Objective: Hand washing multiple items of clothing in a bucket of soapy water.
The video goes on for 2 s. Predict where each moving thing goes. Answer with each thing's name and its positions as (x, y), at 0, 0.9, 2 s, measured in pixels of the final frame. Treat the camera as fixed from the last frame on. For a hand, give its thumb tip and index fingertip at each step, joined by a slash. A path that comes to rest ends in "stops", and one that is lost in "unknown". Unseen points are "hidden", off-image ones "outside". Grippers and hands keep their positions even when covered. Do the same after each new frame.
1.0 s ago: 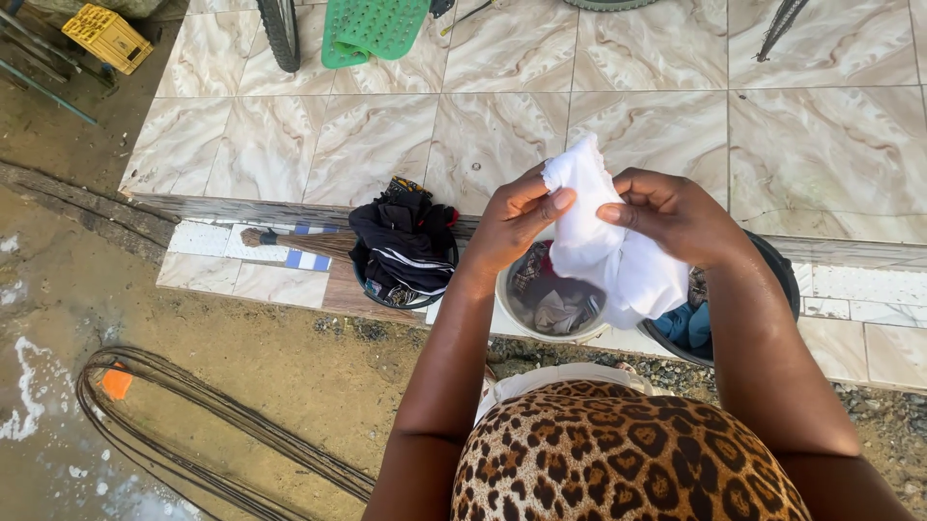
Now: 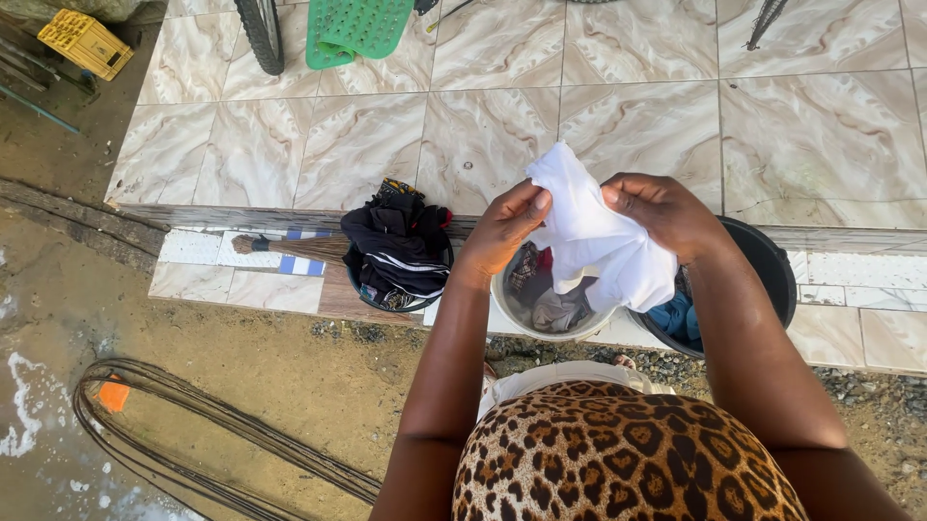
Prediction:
left hand: (547, 201)/(557, 203) (575, 224)/(568, 197) (578, 193)/(559, 200)
right hand: (608, 196)/(598, 206) (596, 200)/(604, 190) (600, 220)/(602, 208)

